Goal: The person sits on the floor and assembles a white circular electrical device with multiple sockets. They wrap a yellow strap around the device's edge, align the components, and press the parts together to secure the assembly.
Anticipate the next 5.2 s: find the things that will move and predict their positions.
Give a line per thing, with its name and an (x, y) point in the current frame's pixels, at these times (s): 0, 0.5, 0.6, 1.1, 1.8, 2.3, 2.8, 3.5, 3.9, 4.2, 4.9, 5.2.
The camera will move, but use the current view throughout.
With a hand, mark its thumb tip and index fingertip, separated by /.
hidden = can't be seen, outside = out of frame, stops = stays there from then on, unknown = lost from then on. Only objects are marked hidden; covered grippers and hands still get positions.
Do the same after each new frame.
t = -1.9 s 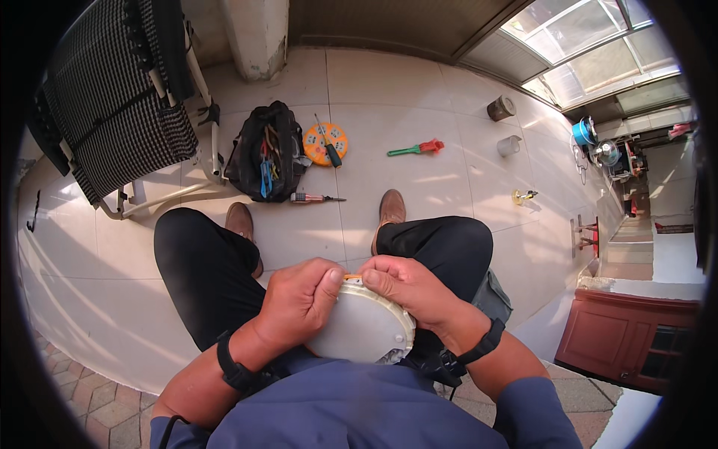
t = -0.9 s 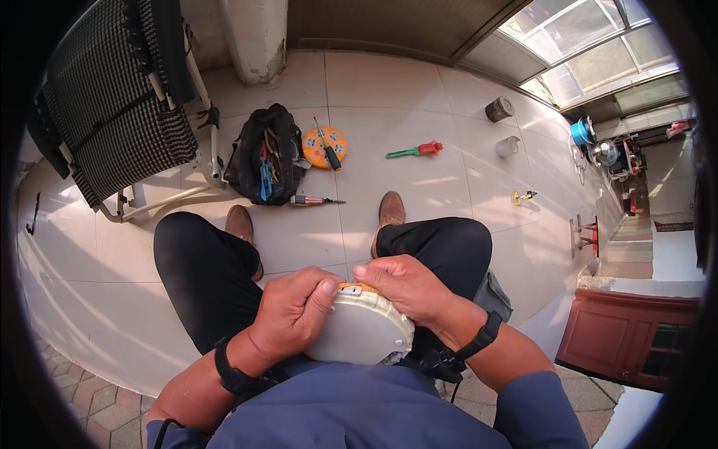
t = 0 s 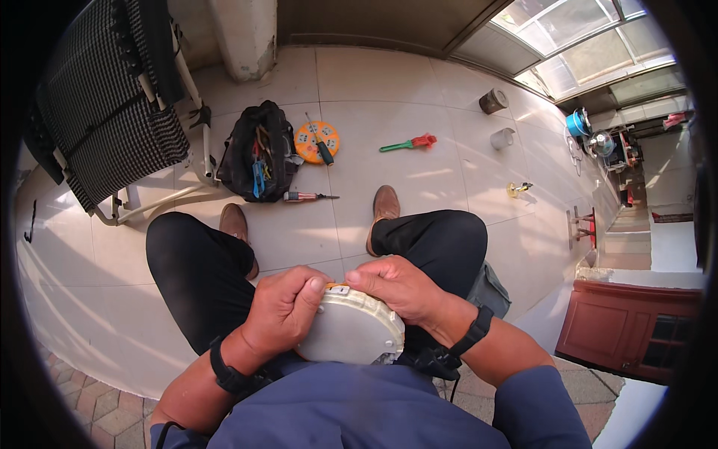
round white socket device with yellow rubber rim: (351, 324) (347, 316) (344, 313) (344, 319) (301, 192) (312, 199) (323, 219) (328, 222) (329, 216) (330, 207) (339, 182) (336, 186)
left hand: (318, 279)/(327, 287) (312, 267)/(320, 274) (309, 265)/(317, 272) (317, 286)/(316, 283) (282, 202)/(267, 191) (324, 214)/(311, 223) (325, 220)/(331, 230) (298, 188)/(318, 201) (328, 231)/(312, 169) (306, 227)/(298, 175) (306, 195)/(304, 211) (301, 208)/(302, 220)
right hand: (346, 273)/(348, 303) (346, 253)/(333, 278) (351, 257)/(335, 280) (343, 265)/(331, 290) (328, 169)/(321, 179) (329, 184)/(305, 157) (331, 204)/(294, 171) (327, 173)/(292, 190) (330, 157)/(303, 186) (335, 155)/(319, 182) (351, 139)/(363, 147) (340, 142)/(352, 150)

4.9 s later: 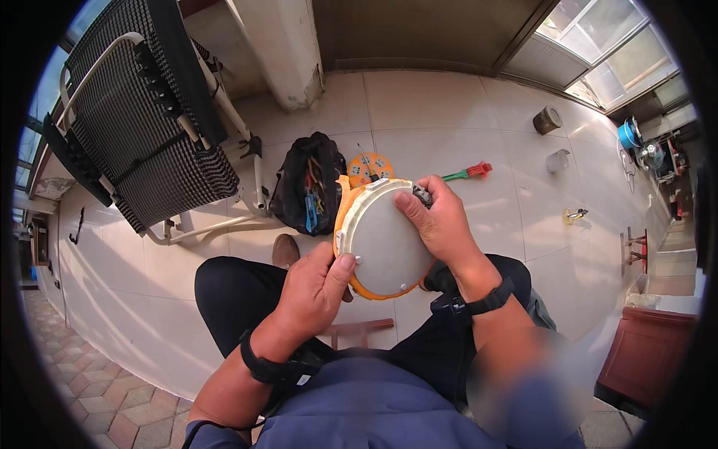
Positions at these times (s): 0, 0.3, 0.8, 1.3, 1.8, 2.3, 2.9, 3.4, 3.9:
round white socket device with yellow rubber rim: (385, 239) (382, 244) (382, 225) (377, 221) (367, 226) (377, 221) stops
left hand: (350, 256)/(350, 266) (345, 268)/(347, 275) (334, 251)/(345, 253) (337, 245)/(350, 238) (335, 254)/(347, 233) (334, 242)/(346, 234) (339, 253)/(348, 239) (334, 244)/(345, 238) (340, 254)/(349, 246)
right hand: (396, 197)/(412, 196) (385, 200)/(400, 199) (390, 187)/(416, 185) (370, 202)/(417, 179) (350, 219)/(401, 181) (365, 204)/(411, 179) (372, 194)/(413, 178) (373, 190)/(411, 181) (376, 186)/(406, 180)

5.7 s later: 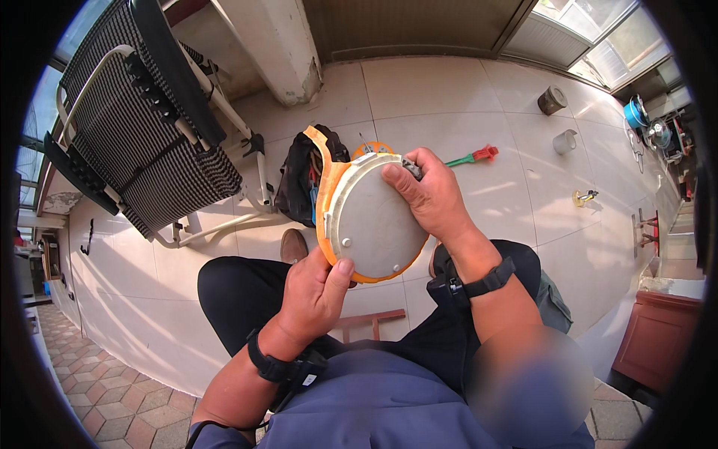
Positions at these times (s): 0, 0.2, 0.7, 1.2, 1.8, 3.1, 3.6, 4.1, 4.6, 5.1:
round white socket device with yellow rubber rim: (374, 218) (372, 214) (379, 212) (378, 233) (375, 201) (363, 227) (372, 217) (364, 219) (368, 224) (365, 231)
left hand: (348, 258)/(350, 253) (346, 252)/(343, 253) (345, 248)/(337, 273) (339, 267)/(336, 295) (334, 232)/(304, 204) (311, 207)/(326, 205) (310, 205)/(333, 204) (330, 225)/(338, 231) (344, 235)/(352, 224) (340, 222)/(344, 218)
right hand: (382, 169)/(399, 170) (381, 170)/(405, 170) (381, 178)/(411, 169) (382, 184)/(393, 183) (402, 180)/(405, 167) (393, 201)/(394, 179) (406, 187)/(405, 167) (405, 177)/(381, 162) (386, 204)/(375, 158) (355, 276)/(384, 152)

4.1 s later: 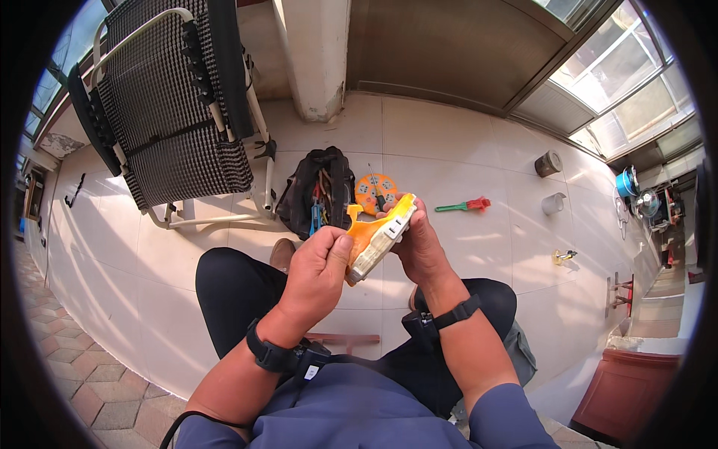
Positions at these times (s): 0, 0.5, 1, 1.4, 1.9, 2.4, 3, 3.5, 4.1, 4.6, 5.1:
round white socket device with yellow rubber rim: (377, 239) (383, 243) (379, 249) (375, 251) (381, 232) (377, 236) (376, 238) (373, 244) (368, 256) (369, 274) (361, 323)
left hand: (349, 238)/(353, 245) (365, 247)/(370, 240) (362, 236)/(364, 234) (364, 239)/(360, 240) (356, 233)/(362, 236) (349, 227)/(353, 237) (350, 226)/(353, 238) (346, 225)/(354, 238) (356, 233)/(349, 246) (347, 270)/(335, 241) (355, 310)/(353, 288)
right hand: (421, 209)/(395, 194) (406, 228)/(394, 189) (365, 286)/(403, 185) (364, 282)/(389, 191) (364, 240)/(409, 185) (357, 243)/(409, 188) (358, 243)/(404, 189) (350, 262)/(399, 191) (355, 267)/(395, 193) (376, 256)/(385, 247) (372, 312)/(364, 284)

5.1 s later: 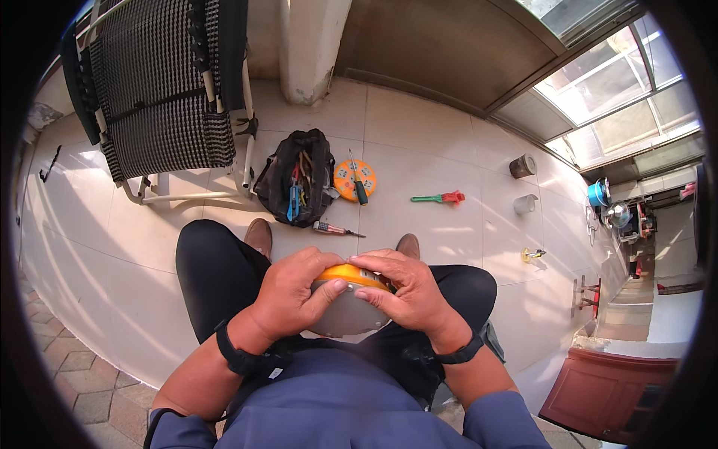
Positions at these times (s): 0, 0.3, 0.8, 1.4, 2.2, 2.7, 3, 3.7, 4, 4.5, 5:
round white socket device with yellow rubber rim: (349, 301) (342, 322) (343, 328) (345, 329) (348, 334) (346, 340) (346, 336) (355, 332) stops
left hand: (343, 287)/(341, 264) (342, 306)/(338, 285) (343, 304)/(342, 291) (335, 298)/(337, 297) (340, 302)/(337, 303) (340, 299)/(338, 301) (343, 304)/(339, 294) (349, 307)/(347, 293) (353, 308)/(347, 294) (359, 306)/(353, 287) (361, 298)/(359, 294)
right hand: (360, 290)/(353, 261) (354, 303)/(349, 286) (357, 291)/(359, 292) (354, 295)/(349, 290) (353, 295)/(356, 297) (348, 293)/(346, 304) (359, 288)/(354, 298) (361, 316)/(355, 293) (360, 302)/(357, 296) (358, 288)/(369, 289) (361, 288)/(373, 292)

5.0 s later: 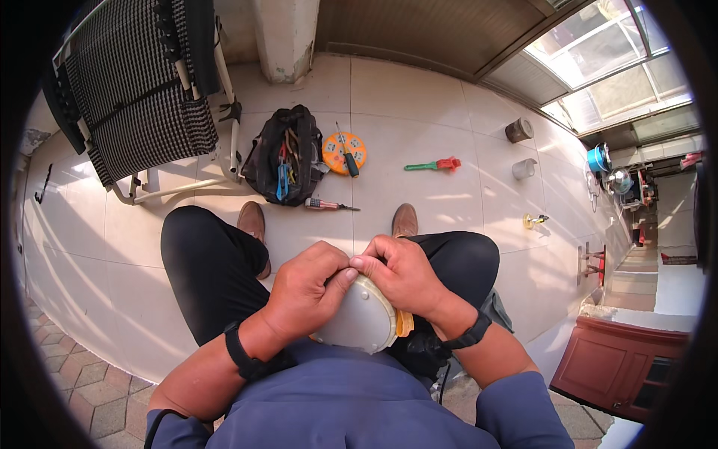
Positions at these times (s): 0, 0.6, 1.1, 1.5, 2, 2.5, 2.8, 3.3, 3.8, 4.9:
round white socket device with yellow rubber rim: (353, 311) (349, 320) (348, 316) (346, 316) (341, 321) (338, 320) (336, 326) (336, 339) (336, 337) (330, 334)
left hand: (351, 273)/(348, 269) (348, 279)/(343, 280) (341, 274)/(337, 274) (338, 276)/(333, 276) (344, 285)/(336, 287) (331, 285)/(322, 292) (337, 310)/(327, 311) (331, 308)/(323, 318) (333, 319)/(320, 323) (317, 292)/(308, 307)
right hand: (351, 262)/(365, 266) (350, 269)/(358, 279) (363, 272)/(358, 277) (362, 276)/(354, 286) (347, 277)/(341, 291) (357, 293)/(350, 301) (348, 297)/(350, 311) (339, 305)/(341, 317) (335, 301)/(334, 319) (323, 300)/(327, 317)

